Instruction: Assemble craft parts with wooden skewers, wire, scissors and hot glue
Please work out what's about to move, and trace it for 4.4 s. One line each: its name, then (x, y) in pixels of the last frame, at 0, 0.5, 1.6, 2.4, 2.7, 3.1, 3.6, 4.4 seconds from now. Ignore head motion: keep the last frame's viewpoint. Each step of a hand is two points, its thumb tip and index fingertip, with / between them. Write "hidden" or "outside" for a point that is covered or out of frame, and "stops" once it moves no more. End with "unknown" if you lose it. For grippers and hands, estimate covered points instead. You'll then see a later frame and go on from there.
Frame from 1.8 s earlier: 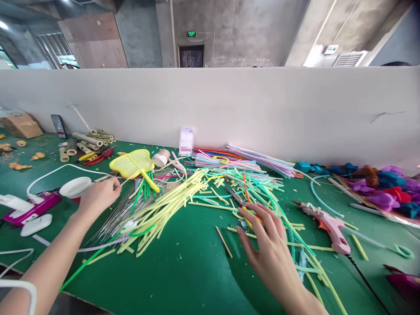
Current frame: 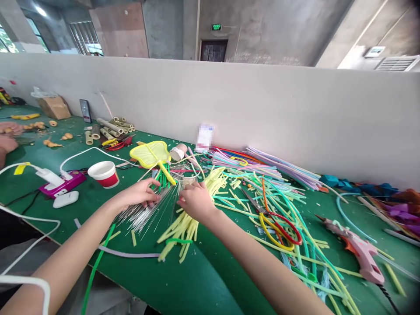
thin metal wire: hidden hidden (265, 181) (267, 199) (272, 194) (274, 197) (275, 199) (274, 204)
bunch of yellow pipe cleaners: (192, 214) (193, 208) (221, 221) stops
left hand: (165, 198)/(161, 187) (157, 201)/(159, 192) (280, 173)/(276, 165) (272, 174)/(268, 177) (272, 174)/(274, 176) (275, 178)/(272, 184) (273, 178)/(270, 182) (258, 175)/(252, 183)
right hand: (177, 201)/(181, 202) (161, 198)/(161, 201) (258, 192)/(255, 191) (261, 208)/(261, 207) (268, 213)/(266, 210) (272, 221)/(267, 212) (275, 224)/(268, 215) (273, 223)/(269, 216)

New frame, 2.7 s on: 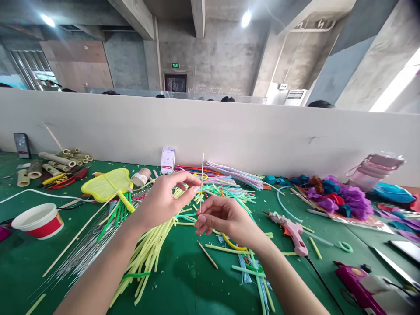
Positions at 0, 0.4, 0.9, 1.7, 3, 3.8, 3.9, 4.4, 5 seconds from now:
thin metal wire: (201, 203) (202, 205) (203, 207) (205, 210) (209, 195) (202, 204) (202, 203) (201, 203) (193, 214)
thin metal wire: hidden hidden hidden hidden hidden hidden hidden (108, 234) (98, 199)
left hand: (198, 187)/(202, 188) (201, 190)/(201, 195) (200, 190)/(201, 193) (191, 190)/(188, 197) (139, 210)/(136, 207) (113, 233)/(107, 232) (117, 234)/(111, 233) (124, 227)/(114, 228) (82, 235)/(71, 251)
right hand: (196, 220)/(201, 217) (199, 225)/(200, 220) (200, 228)/(201, 222) (202, 228)/(203, 222) (204, 205)/(206, 202) (198, 209)/(200, 206) (198, 209)/(200, 206) (197, 209)/(199, 206) (191, 207)/(196, 207)

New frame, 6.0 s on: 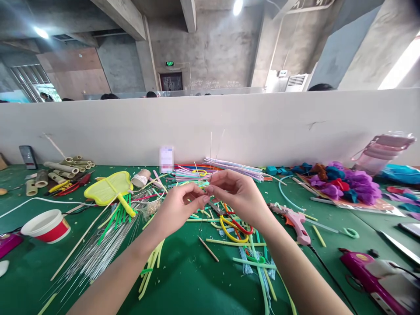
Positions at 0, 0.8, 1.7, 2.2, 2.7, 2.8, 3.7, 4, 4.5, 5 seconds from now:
thin metal wire: (211, 182) (220, 174) (214, 176) (219, 180) (214, 178) (214, 178) (239, 172) (234, 170) (228, 186) (207, 219)
thin metal wire: (207, 189) (220, 174) (214, 176) (219, 180) (214, 178) (214, 178) (239, 172) (234, 170) (228, 186) (207, 219)
left hand: (211, 196)/(208, 201) (225, 183)/(228, 191) (211, 184)/(215, 196) (210, 188)/(213, 204) (205, 185)/(208, 201) (205, 186)/(208, 201) (190, 193)/(187, 208) (170, 195)/(168, 207) (195, 192)/(198, 187) (224, 201)/(230, 205)
right hand: (206, 189)/(209, 184) (217, 178)/(217, 173) (232, 165)/(236, 149) (242, 161)/(237, 151) (232, 168)/(229, 158) (232, 168)/(228, 161) (292, 145)/(293, 146) (297, 143)/(299, 145) (263, 154)/(265, 156) (224, 173)/(225, 174)

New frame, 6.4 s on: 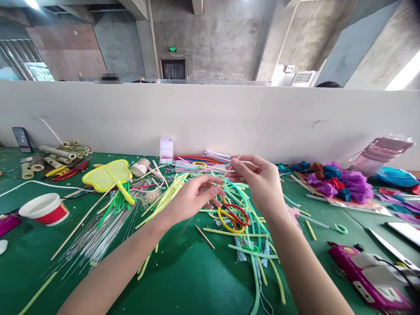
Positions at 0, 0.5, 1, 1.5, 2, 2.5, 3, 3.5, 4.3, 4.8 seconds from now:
thin metal wire: (210, 191) (207, 167) (206, 168) (206, 170) (208, 179) (189, 195) (192, 208) stops
thin metal wire: (210, 191) (207, 167) (206, 168) (206, 170) (208, 179) (189, 195) (192, 208) stops
pink hot glue gun: (293, 214) (293, 214) (293, 214) (293, 214) (287, 206) (286, 198) (239, 201) stops
left hand: (223, 186)/(222, 186) (203, 170)/(201, 177) (203, 170)/(201, 177) (205, 175)/(204, 177) (208, 184)/(207, 189) (187, 196)/(188, 198) (185, 203)/(187, 203) (186, 205)/(188, 205) stops
right hand: (231, 159)/(231, 160) (224, 163)/(225, 162) (227, 164)/(225, 163) (225, 167)/(223, 173) (269, 193)/(274, 200) (277, 202)/(285, 208) (233, 212)/(244, 224) stops

